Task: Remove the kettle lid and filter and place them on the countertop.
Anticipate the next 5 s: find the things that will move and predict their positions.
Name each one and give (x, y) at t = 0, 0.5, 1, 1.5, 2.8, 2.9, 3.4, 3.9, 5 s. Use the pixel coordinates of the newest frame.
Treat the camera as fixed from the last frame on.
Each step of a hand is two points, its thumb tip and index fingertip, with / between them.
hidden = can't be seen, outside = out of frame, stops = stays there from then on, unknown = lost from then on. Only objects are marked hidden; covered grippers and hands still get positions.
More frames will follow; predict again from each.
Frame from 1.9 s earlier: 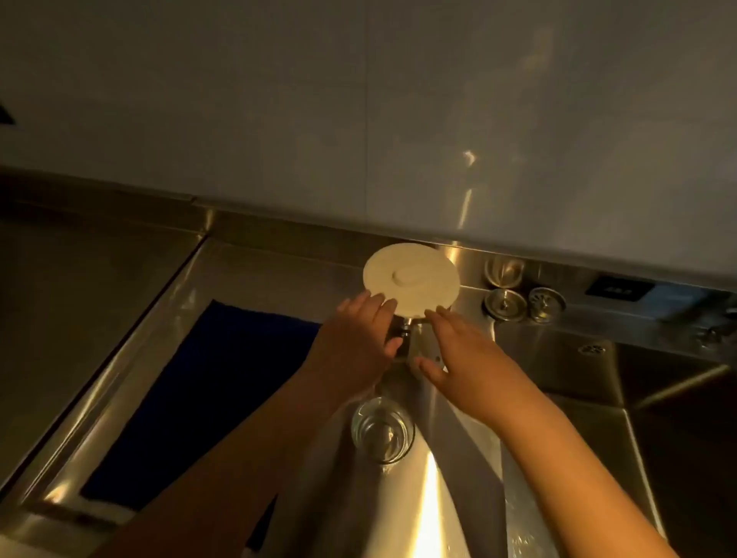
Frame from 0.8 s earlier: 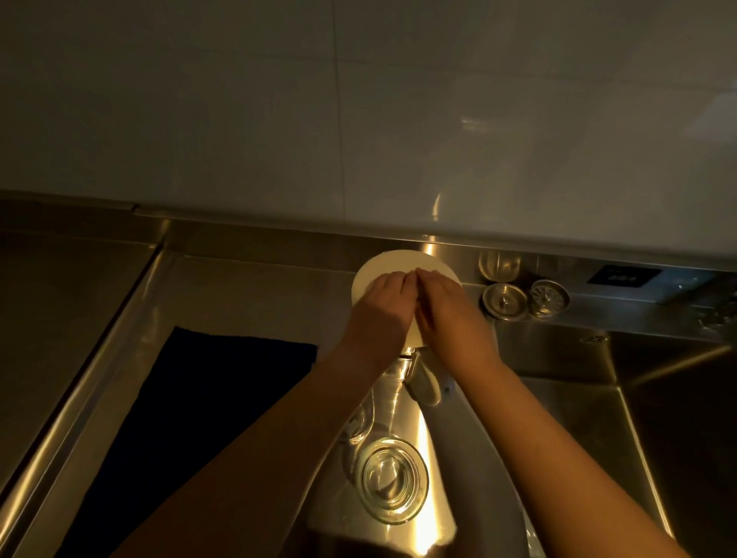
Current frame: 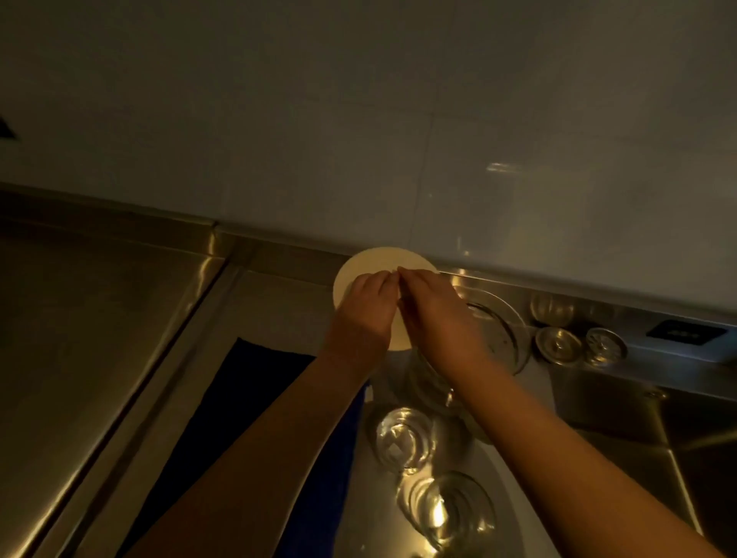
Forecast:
round cream kettle lid: (387, 298) (332, 322) (349, 327) stops
glass kettle with cream handle and base: (466, 351) (466, 351) (466, 351) (466, 351) (466, 351) (466, 351) (476, 346) (512, 342) (284, 410)
left hand: (381, 316)/(385, 285) (336, 322)/(339, 299) (345, 334)/(358, 318) (363, 333)/(364, 312) (473, 386)/(470, 378) (473, 384)/(469, 379) (476, 388)/(472, 389) (503, 369)/(516, 347) (261, 479)/(275, 444)
right hand: (400, 299)/(399, 266) (343, 335)/(339, 305) (362, 328)/(358, 314) (359, 347)/(364, 311) (478, 430)/(483, 378) (472, 427)/(482, 377) (474, 421)/(483, 377) (529, 408)/(528, 355) (312, 482)/(285, 434)

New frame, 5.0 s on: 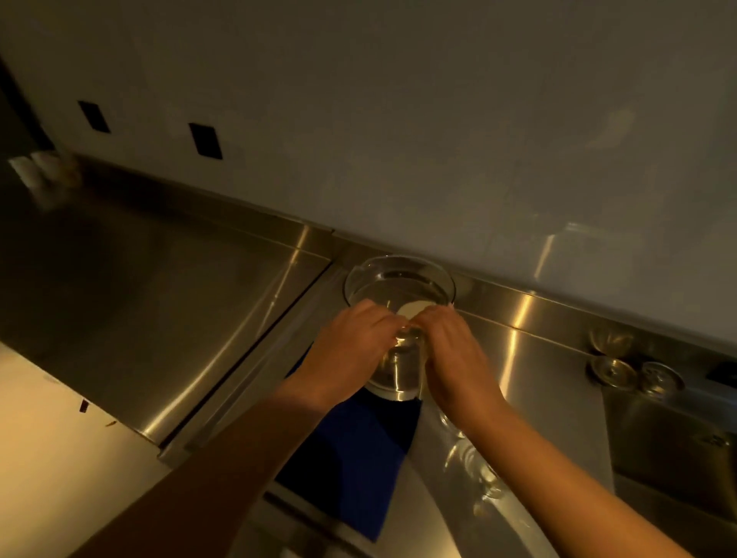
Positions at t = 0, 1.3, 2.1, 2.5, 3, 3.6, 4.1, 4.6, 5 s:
glass kettle with cream handle and base: (400, 322) (341, 388) (336, 376) (327, 369) (320, 359) (329, 361) (344, 359) (329, 354) (345, 351)
left hand: (392, 343)/(404, 324) (320, 385)/(340, 360) (335, 393)/(338, 335) (337, 382)/(339, 325) (339, 362)/(355, 315) (326, 333)/(352, 303) (336, 349)/(357, 319) (335, 362)/(352, 317) (346, 355)/(362, 313)
right hand: (425, 347)/(408, 322) (357, 428)/(348, 364) (352, 404)/(363, 339) (342, 384)/(367, 333) (338, 371)/(355, 340) (351, 357)/(351, 323) (360, 358)/(383, 319) (322, 365)/(370, 321) (332, 366)/(385, 315)

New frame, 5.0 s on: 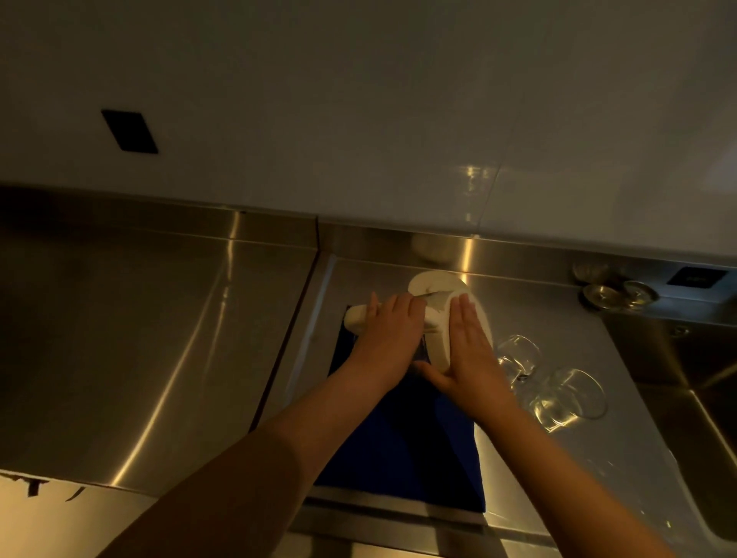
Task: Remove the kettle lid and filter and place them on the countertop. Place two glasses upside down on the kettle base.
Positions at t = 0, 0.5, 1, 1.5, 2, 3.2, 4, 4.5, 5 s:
glass kettle with cream handle and base: (420, 343) (444, 323) (434, 317) (431, 330) (423, 329) stops
larger clear glass: (568, 400) (568, 400) (568, 400) (568, 400) (568, 400) (568, 400) (575, 393) (574, 396) (554, 387)
left hand: (418, 346)/(423, 299) (420, 310)/(416, 292) (391, 304)/(395, 300) (382, 310)/(386, 306) (384, 324)/(395, 291) (562, 392)/(562, 342) (574, 409)/(581, 385) (570, 417)/(575, 403) (556, 421)/(567, 401)
right hand: (411, 362)/(459, 297) (420, 337)/(433, 276) (408, 327)/(411, 281) (399, 334)/(406, 291) (404, 336)/(407, 299) (559, 402)/(567, 351) (595, 417)/(580, 398) (605, 427)/(589, 417) (576, 427)/(567, 408)

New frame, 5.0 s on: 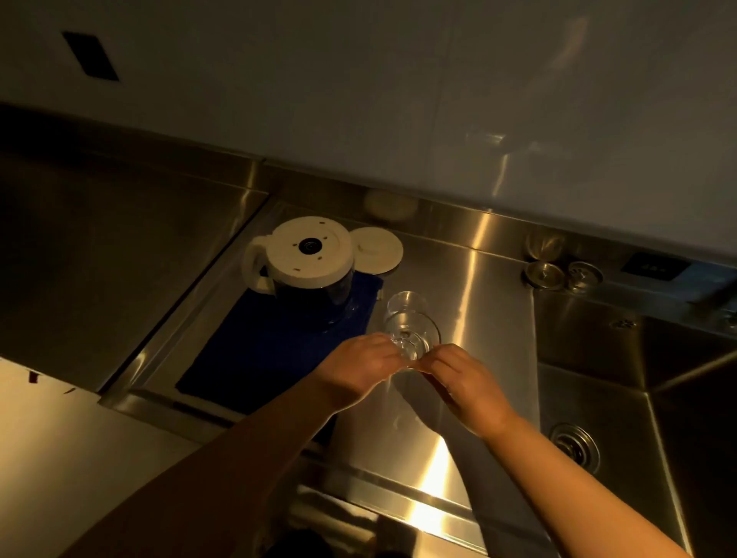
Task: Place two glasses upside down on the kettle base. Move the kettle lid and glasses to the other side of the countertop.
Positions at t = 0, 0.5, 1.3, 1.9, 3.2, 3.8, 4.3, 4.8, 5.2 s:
larger clear glass: (411, 339) (322, 337) (270, 359) (264, 354) (267, 354) (270, 337) (277, 335) (271, 328) (271, 328)
left hand: (396, 369)/(414, 353) (306, 362)/(318, 355) (257, 379)/(264, 376) (229, 368)/(261, 334) (259, 369)/(270, 325) (249, 361)/(256, 316) (264, 355)/(274, 313) (358, 326)/(369, 284) (397, 309)/(403, 275)
right hand: (424, 380)/(414, 360) (329, 364)/(323, 353) (263, 389)/(259, 369) (259, 389)/(272, 336) (252, 382)/(259, 338) (268, 367)/(263, 326) (274, 363)/(273, 325) (373, 341)/(382, 305) (394, 314)/(406, 283)

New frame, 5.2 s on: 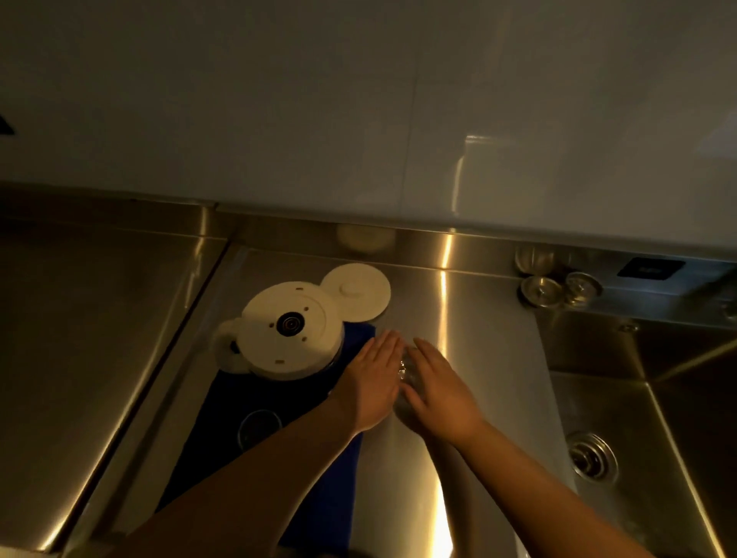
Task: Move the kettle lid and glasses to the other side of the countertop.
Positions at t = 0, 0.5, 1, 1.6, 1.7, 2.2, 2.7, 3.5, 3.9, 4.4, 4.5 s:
round cream kettle lid: (356, 292) (356, 292) (356, 292) (357, 293) (362, 295) (405, 287) (385, 241) outside outside outside outside
smaller clear glass: (405, 366) (414, 369) (431, 341) (427, 339) (428, 339) (442, 346) (435, 306) outside outside outside outside
left hand: (400, 373)/(400, 333) (406, 338)/(399, 310) (397, 294)/(378, 272) (370, 308)/(357, 278) (370, 304)/(362, 281) (405, 295)/(411, 275) (387, 262)/(400, 241) outside outside outside outside
right hand: (398, 382)/(405, 341) (398, 382)/(404, 342) (418, 348)/(428, 312) (409, 359)/(424, 315) (410, 360)/(424, 316) (434, 370)/(445, 325) (406, 333)/(424, 263) outside outside outside outside

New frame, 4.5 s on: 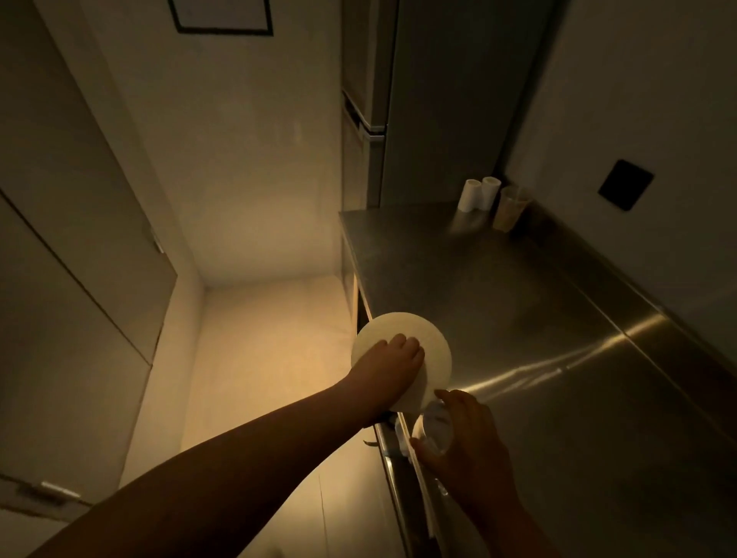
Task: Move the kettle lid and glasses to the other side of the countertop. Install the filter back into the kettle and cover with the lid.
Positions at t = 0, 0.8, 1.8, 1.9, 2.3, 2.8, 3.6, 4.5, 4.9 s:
round cream kettle lid: (401, 362) (366, 253) (381, 223) (382, 225) (389, 234) (387, 234) (388, 236) hidden hidden
smaller clear glass: (436, 429) (397, 276) (430, 232) (432, 235) (437, 242) (439, 244) (439, 244) hidden hidden
left hand: (393, 388)/(416, 343) (357, 269)/(380, 250) (381, 228)/(396, 227) (382, 230)/(397, 230) (388, 241)/(405, 241) (386, 250)/(407, 244) (394, 317)/(419, 315) (476, 536)/(514, 546) outside
right hand: (407, 445)/(433, 392) (377, 278)/(402, 260) (417, 228)/(440, 221) (420, 231)/(444, 225) (428, 235)/(452, 230) (425, 233)/(452, 230) (398, 346)/(426, 353) outside outside

